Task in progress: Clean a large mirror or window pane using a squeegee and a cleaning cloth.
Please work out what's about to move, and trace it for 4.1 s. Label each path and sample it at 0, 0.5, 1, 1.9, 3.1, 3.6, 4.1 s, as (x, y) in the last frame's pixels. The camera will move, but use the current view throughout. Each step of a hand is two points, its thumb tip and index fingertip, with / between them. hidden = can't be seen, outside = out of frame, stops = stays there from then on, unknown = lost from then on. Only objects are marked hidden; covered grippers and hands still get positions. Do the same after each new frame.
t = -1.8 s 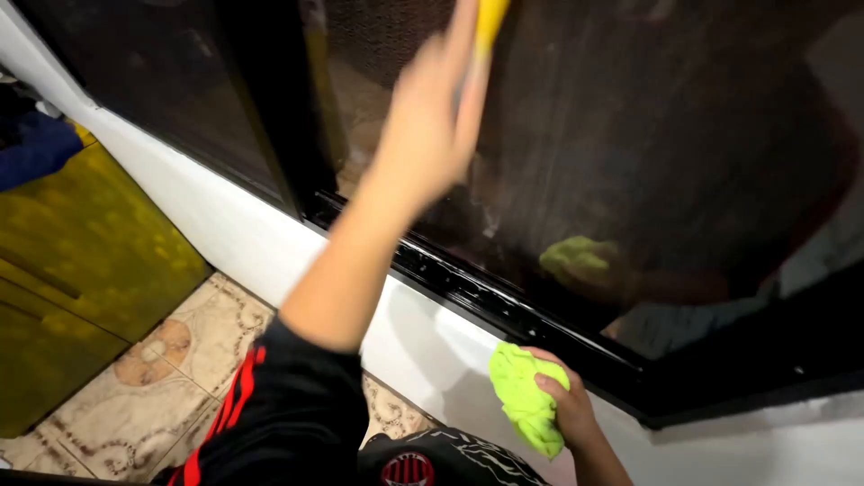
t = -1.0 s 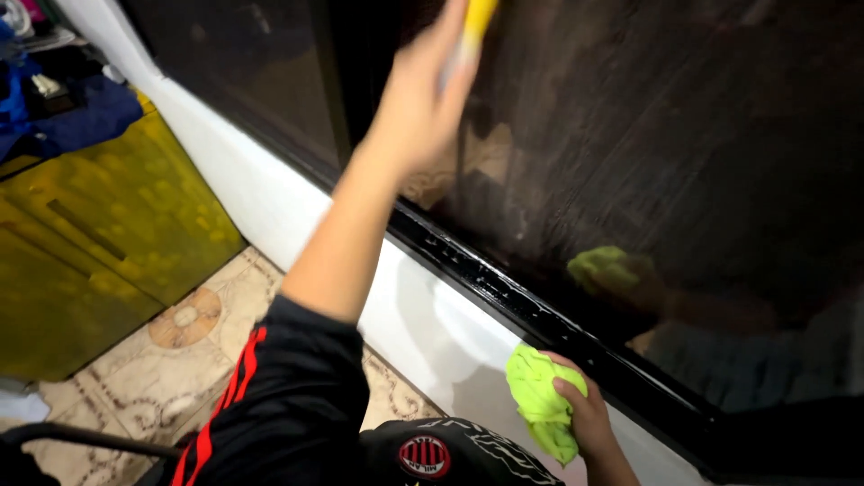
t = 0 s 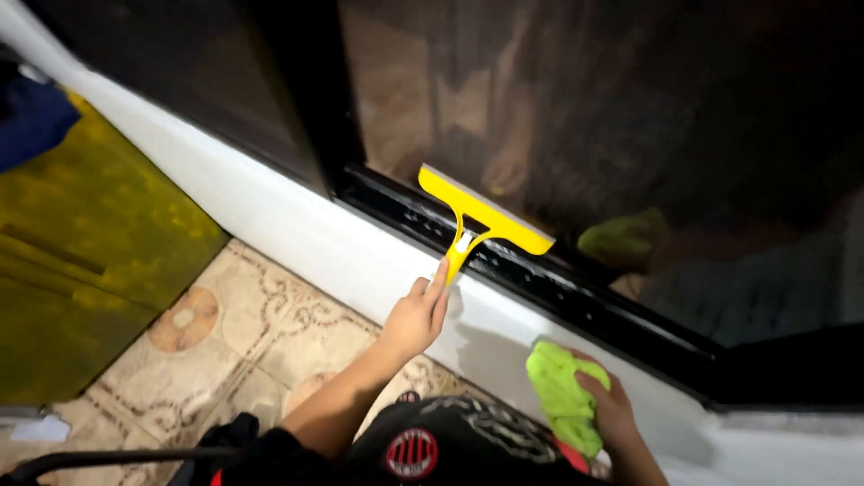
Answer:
yellow squeegee: (470, 229) (517, 186) (588, 121) (690, 43) outside outside outside
lime green cleaning cloth: (566, 396) (555, 366) (590, 394) (604, 390) (558, 377) (519, 333) (530, 339)
left hand: (446, 299)/(443, 259) (566, 58)/outside (524, 226)/(533, 179) (675, 95)/(688, 31) (402, 127)/(383, 65) unknown
right hand: (579, 372)/(565, 350) (567, 349)/(554, 324) (604, 371)/(590, 354) (620, 371)/(605, 350) (581, 363)/(555, 339) (535, 317)/(518, 300) (543, 318)/(525, 301)

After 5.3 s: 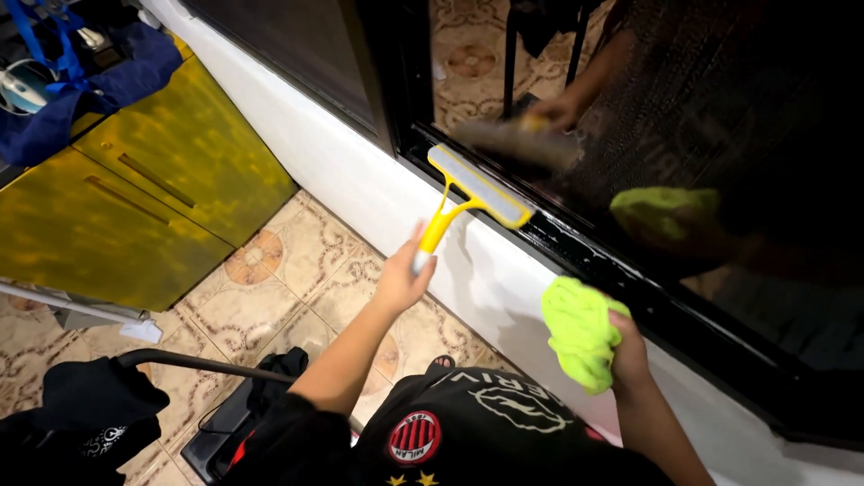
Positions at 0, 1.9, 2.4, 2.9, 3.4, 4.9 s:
yellow squeegee: (456, 205) hidden (543, 145) (525, 227) (526, 310) hidden
lime green cleaning cloth: (582, 332) (598, 310) (611, 341) (616, 338) (563, 260) (636, 362)
right hand: (608, 311)/(577, 291) (632, 296)/(595, 284) (633, 321)/(596, 310) (649, 324)/(609, 306) (594, 255)/(557, 247) (664, 345)/(632, 336)

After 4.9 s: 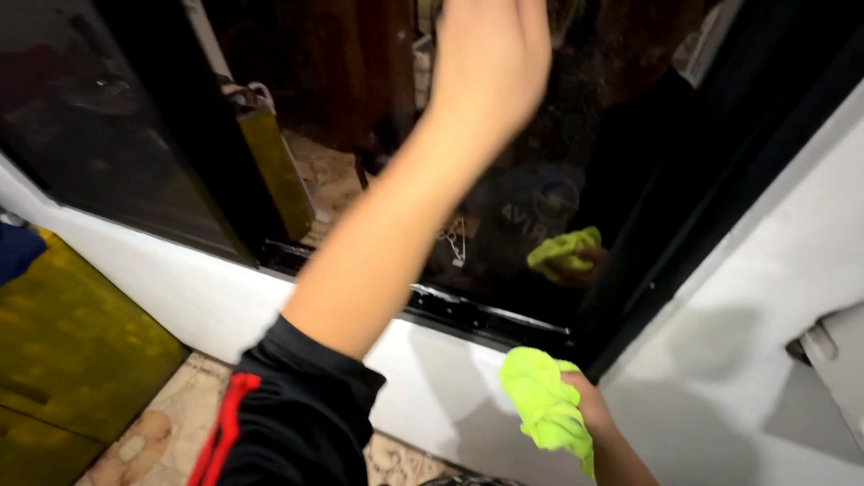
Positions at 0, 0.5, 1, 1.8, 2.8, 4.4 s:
yellow squeegee: hidden (518, 273) (465, 324) (376, 357) (415, 85) (405, 379)
lime green cleaning cloth: (545, 402) (558, 408) (555, 424) (477, 384) (515, 401) (451, 352)
right hand: (559, 377)/(535, 379) (575, 389)/(540, 389) (578, 401)/(538, 387) (484, 353)/(460, 352) (523, 374)/(496, 374) (454, 330)/(433, 326)

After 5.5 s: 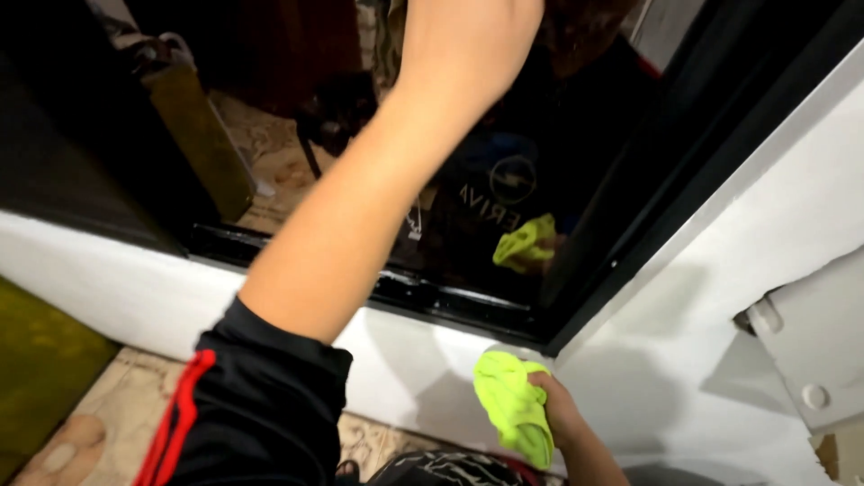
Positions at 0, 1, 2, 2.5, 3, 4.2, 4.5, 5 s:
yellow squeegee: hidden (442, 309) (213, 336) hidden hidden (359, 372) (335, 363) (104, 17)
lime green cleaning cloth: (514, 404) (500, 416) (447, 373) (433, 353) (435, 356) (400, 319) (422, 357) (440, 349)
right hand: (530, 376)/(505, 373) (518, 393)/(489, 388) (447, 345)/(423, 340) (445, 328)/(427, 319) (445, 331)/(423, 324) (412, 299)/(385, 302) (417, 338)/(396, 330) (452, 326)/(421, 324)

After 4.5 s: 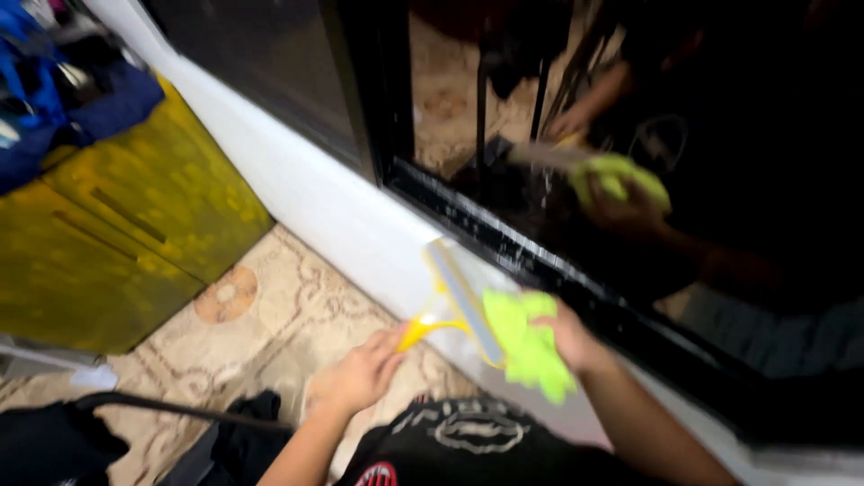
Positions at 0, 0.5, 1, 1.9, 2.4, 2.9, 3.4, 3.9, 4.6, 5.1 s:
yellow squeegee: (448, 311) outside (501, 162) (532, 339) (345, 101) (493, 128) (645, 156) (525, 139) outside outside
lime green cleaning cloth: (529, 340) (551, 341) (557, 371) (583, 296) (602, 396) (611, 384) (579, 397) (559, 392) (541, 376) (546, 383)
left hand: (399, 356)/(405, 325) (421, 83)/outside unknown
right hand: (531, 321)/(511, 303) (575, 326)/(539, 308) (584, 365)/(549, 341) (612, 294)/(573, 272) (640, 386)/(617, 354) (663, 372)/(630, 347) (621, 383)/(594, 372) (595, 374)/(570, 359) (569, 356)/(554, 338) (572, 369)/(559, 347)

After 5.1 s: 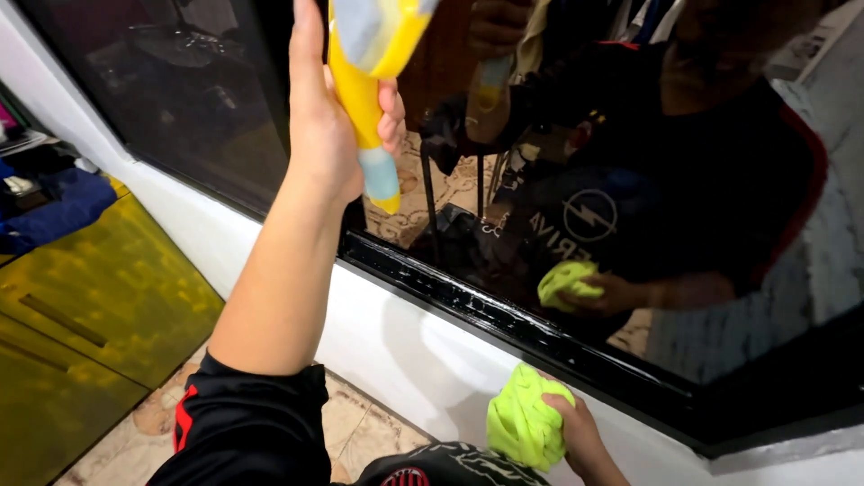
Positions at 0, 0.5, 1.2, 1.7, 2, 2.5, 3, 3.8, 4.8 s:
yellow squeegee: (367, 61) (400, 38) (458, 18) (651, 136) (655, 211) (480, 264) (361, 270) (379, 154) (584, 305)
lime green cleaning cloth: (528, 417) (526, 424) (496, 413) (512, 425) (514, 430) (495, 424) (493, 416) (507, 421) (513, 428)
left hand: (305, 9)/(381, 99) outside outside/(424, 45) (612, 138)/(573, 142) (632, 229)/(599, 218) (472, 276)/(464, 279) (347, 283)/(361, 300) (360, 160)/(388, 186) (564, 316)/(543, 299)
right hand: (548, 397)/(534, 380) (543, 402)/(529, 386) (508, 388)/(495, 376) (526, 402)/(514, 388) (528, 408)/(515, 395) (502, 403)/(489, 389) (500, 393)/(487, 380) (520, 397)/(508, 382) (525, 410)/(513, 392)

